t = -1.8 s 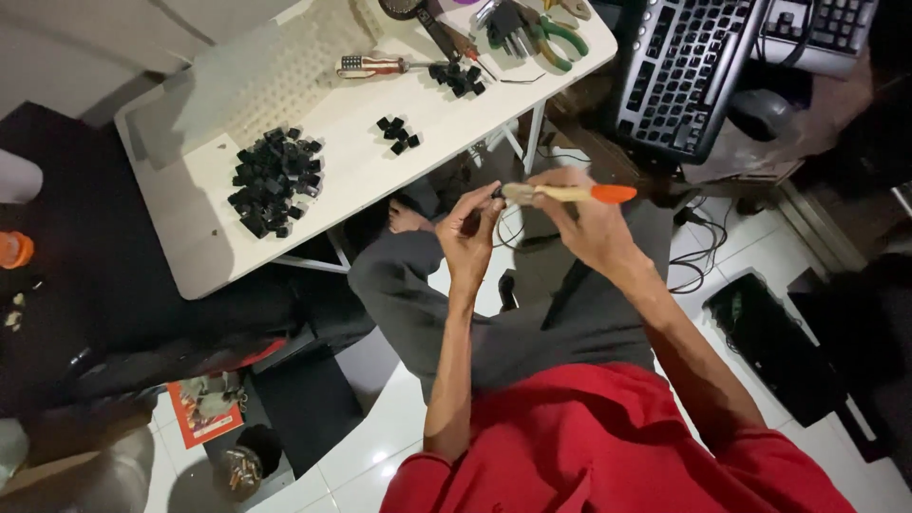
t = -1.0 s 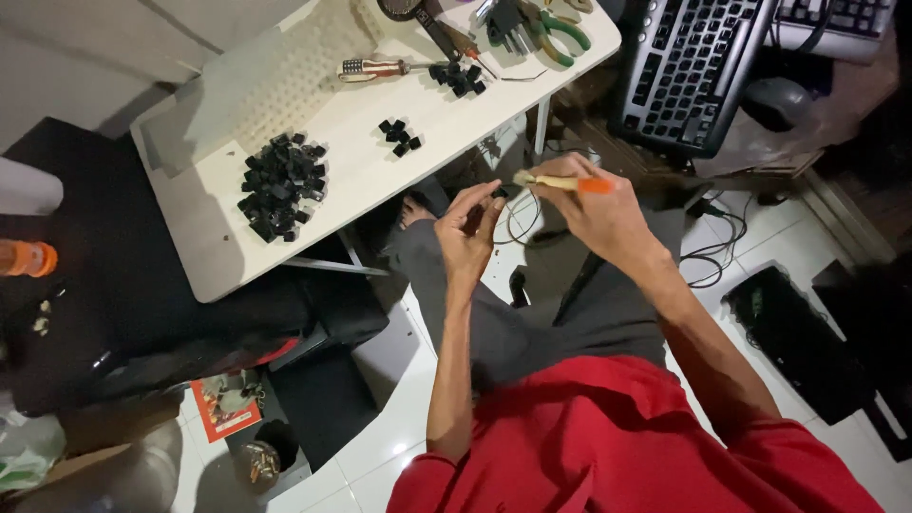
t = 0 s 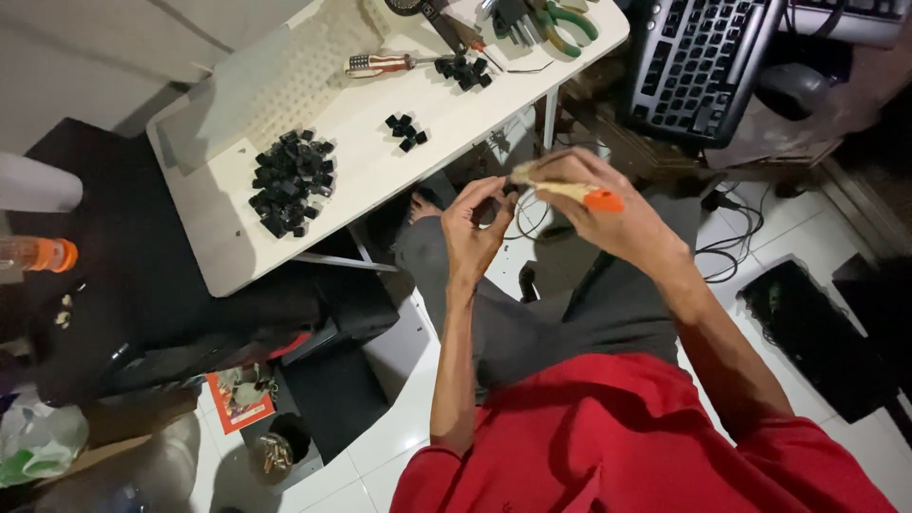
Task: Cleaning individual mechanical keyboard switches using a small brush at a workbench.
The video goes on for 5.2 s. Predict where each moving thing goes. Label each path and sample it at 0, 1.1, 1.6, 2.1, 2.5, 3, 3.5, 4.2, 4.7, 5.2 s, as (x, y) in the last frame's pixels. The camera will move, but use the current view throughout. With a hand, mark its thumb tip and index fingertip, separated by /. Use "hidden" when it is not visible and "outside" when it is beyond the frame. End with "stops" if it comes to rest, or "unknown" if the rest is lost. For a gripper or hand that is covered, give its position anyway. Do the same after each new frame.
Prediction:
small wooden paintbrush with orange tip: (566, 190) (562, 180) (559, 180) (589, 177) (556, 196) (565, 193) (584, 186) (563, 182) (593, 184) (591, 189)
small black keycap: (510, 188) (503, 181) (502, 183) (500, 178) (495, 179) (507, 183) (515, 176) (509, 170) (510, 171) (515, 177)
left hand: (516, 195)/(509, 176) (511, 187)/(505, 169) (503, 188)/(498, 169) (502, 192)/(493, 171) (500, 188)/(488, 170) (513, 187)/(500, 166) (521, 182)/(510, 162) (509, 177)/(503, 158) (505, 181)/(501, 157) (512, 184)/(504, 168)
right hand: (537, 201)/(537, 195) (536, 191)/(537, 175) (538, 184)/(539, 175) (555, 181)/(552, 168) (532, 196)/(530, 182) (532, 196)/(533, 183) (545, 191)/(548, 179) (540, 192)/(540, 180) (559, 181)/(556, 169) (558, 181)/(552, 164)

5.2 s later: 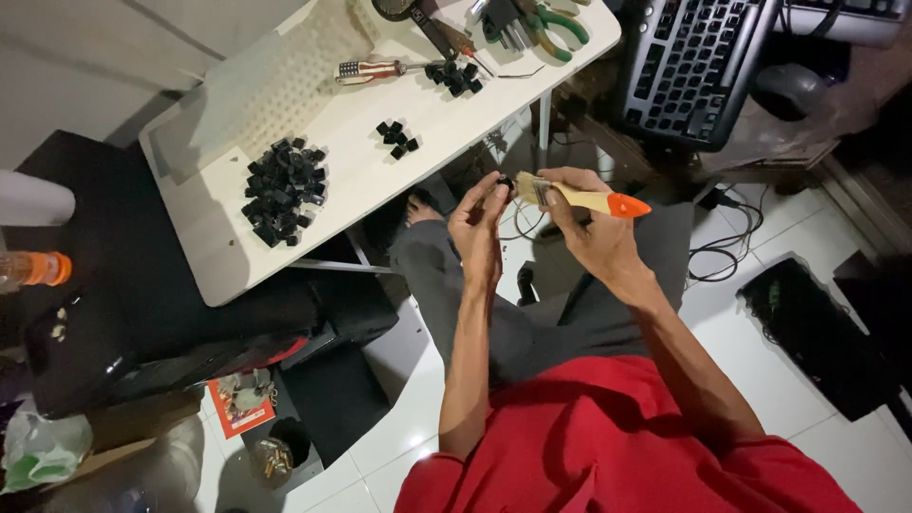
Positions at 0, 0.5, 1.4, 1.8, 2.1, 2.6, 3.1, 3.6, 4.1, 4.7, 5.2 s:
small wooden paintbrush with orange tip: (580, 198) (555, 187) (546, 191) (576, 184) (566, 200) (566, 189) (550, 197) (558, 192) (563, 190) (561, 196) (567, 190)
small black keycap: (506, 184) (505, 185) (495, 182) (492, 181) (493, 183) (497, 181) (498, 188) (491, 188) (481, 184) (497, 182) (502, 177)
left hand: (503, 191)/(495, 174) (508, 193)/(497, 178) (498, 192)/(486, 181) (489, 192)/(484, 171) (492, 191)/(484, 167) (494, 192)/(488, 171) (504, 193)/(489, 175) (493, 195)/(482, 177) (486, 191)/(475, 172) (501, 188)/(491, 170) (507, 183)/(497, 169)
right hand: (547, 190)/(540, 172) (538, 196)/(541, 189) (525, 202)/(520, 188) (538, 189)/(542, 174) (528, 205)/(529, 181) (532, 191)/(531, 168) (523, 203)/(517, 183) (529, 195)/(522, 178) (533, 194)/(528, 185) (537, 197)/(531, 187) (544, 193)/(536, 179)

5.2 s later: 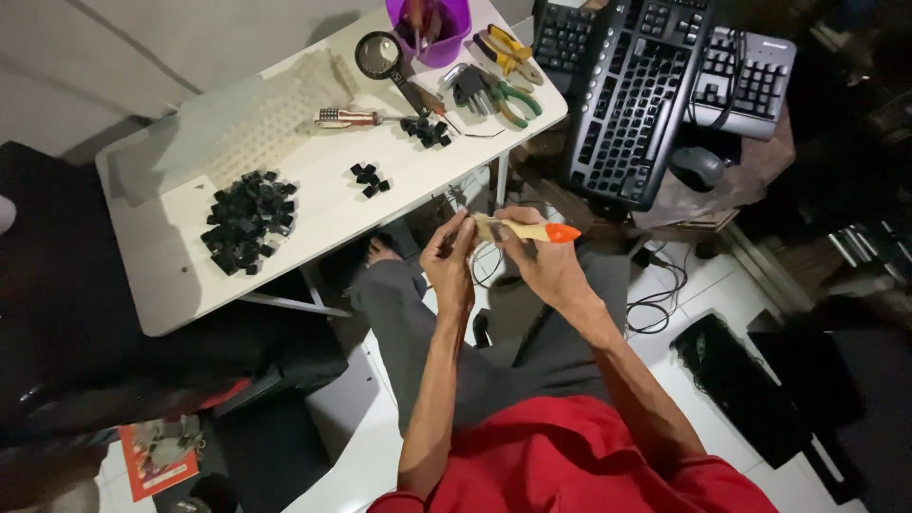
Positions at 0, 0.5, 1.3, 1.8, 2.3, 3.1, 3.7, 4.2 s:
small black keycap: (469, 218) (469, 219) (472, 225) (472, 229) (463, 227) (399, 198) (378, 186) hidden
left hand: (474, 223)/(464, 211) (472, 226)/(467, 210) (474, 232)/(466, 221) (474, 232)/(465, 224) (467, 231)/(461, 222) (404, 198)/(398, 191) (393, 189)/(382, 185) (421, 160)/(411, 154)
right hand: (506, 232)/(500, 220) (501, 234)/(501, 223) (510, 236)/(505, 230) (507, 240)/(503, 234) (502, 236)/(498, 226) (500, 241)/(497, 234) (500, 245)/(494, 236) (506, 248)/(503, 240)

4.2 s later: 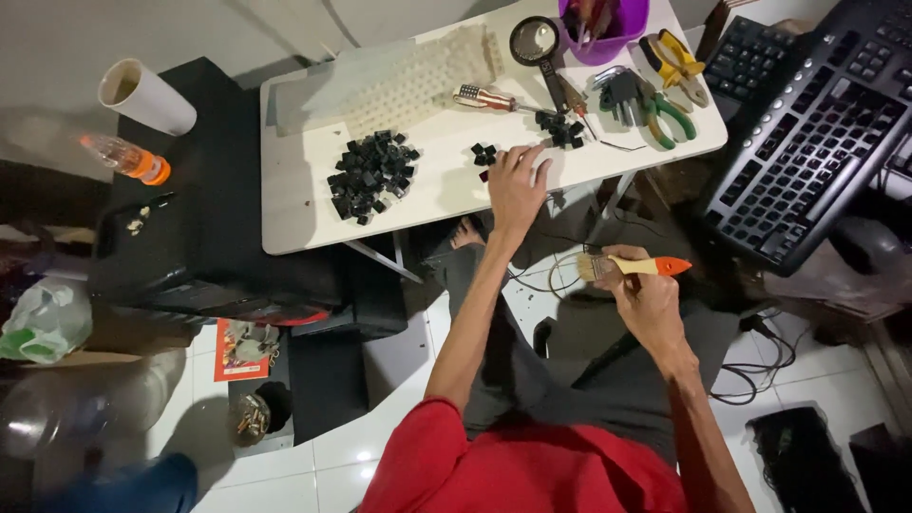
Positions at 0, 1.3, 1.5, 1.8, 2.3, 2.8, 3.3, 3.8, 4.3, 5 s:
small wooden paintbrush with orange tip: (634, 266) (656, 268) (657, 264) (643, 261) (624, 271) (619, 267) (634, 268) (637, 268) (632, 271) (652, 268)
small black keycap: hidden (581, 218) (583, 237) (581, 243) (579, 256) (573, 263) (578, 259) (577, 257) (577, 260) (584, 250)
left hand: (550, 156)/(542, 148) (582, 229)/(585, 207) (581, 246)/(583, 224) (579, 252)/(585, 228) (578, 264)/(555, 210) (573, 272)/(556, 221) (573, 268)/(558, 225) (572, 265)/(553, 221) (574, 266)/(556, 221) (580, 259)/(561, 214)
right hand: (615, 270)/(614, 262) (633, 261)/(633, 248) (630, 254)/(632, 236) (617, 259)/(620, 247) (613, 261)/(614, 259) (608, 275)/(598, 266) (602, 266)/(606, 255) (608, 260)/(614, 252) (603, 267)/(611, 257) (619, 257)/(626, 251)

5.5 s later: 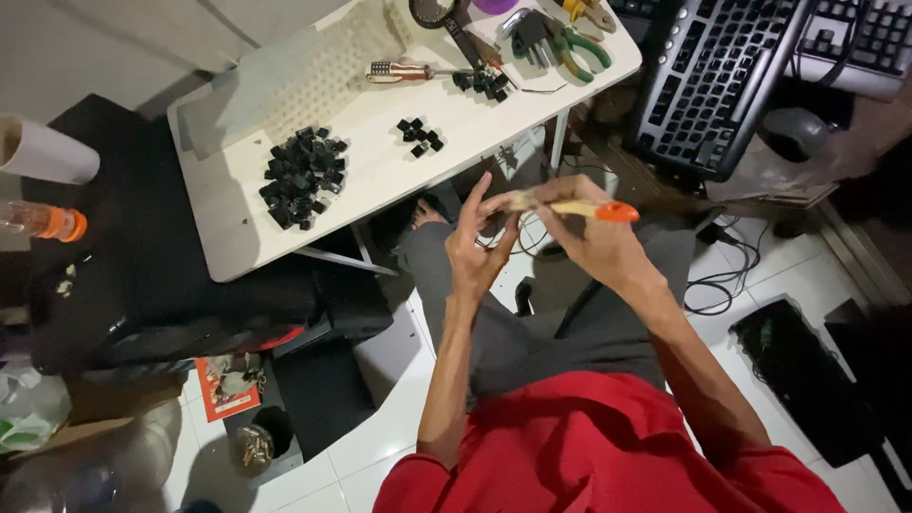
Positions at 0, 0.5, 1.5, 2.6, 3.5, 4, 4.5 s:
small wooden paintbrush with orange tip: (574, 207) (592, 187) (567, 212) (558, 213) (557, 218) (569, 207) (560, 206)
left hand: (513, 213)/(482, 175) (506, 210)/(483, 175) (513, 209)/(505, 183) (514, 208)/(511, 186) (506, 207)/(502, 182) stops
right hand: (540, 208)/(546, 193) (556, 193)/(563, 183) (535, 206)/(535, 195) (521, 210)/(519, 194) (546, 212)/(539, 203) stops

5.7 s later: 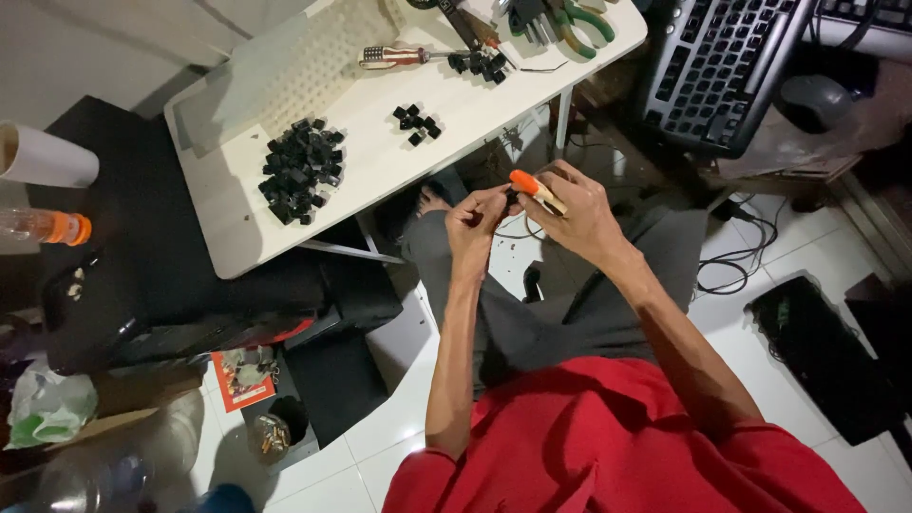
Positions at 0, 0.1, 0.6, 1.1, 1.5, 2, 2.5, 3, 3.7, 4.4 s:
small wooden paintbrush with orange tip: (543, 194) (545, 188) (575, 197) (555, 198) (581, 193) (571, 183) (596, 180) (573, 172) (586, 192) (591, 195)
small black keycap: (512, 195) (515, 195) (510, 193) (508, 192) (503, 189) (505, 190) (506, 190) (505, 194) (442, 123) (433, 128)
left hand: (508, 195)/(511, 186) (511, 195)/(512, 184) (503, 196)/(506, 190) (505, 191)/(504, 188) (500, 188)/(502, 188) (498, 189)/(499, 184) (505, 192)/(499, 176) (514, 198)/(492, 167) (455, 114)/(452, 111) (448, 114)/(441, 119)
right hand: (523, 195)/(532, 195) (520, 194)/(531, 192) (547, 196)/(545, 183) (537, 204)/(539, 197) (540, 197)/(542, 189) (544, 190)/(550, 189) (558, 181)/(550, 171) (547, 171)/(550, 174) (565, 196)/(567, 201) (562, 196)/(569, 209)

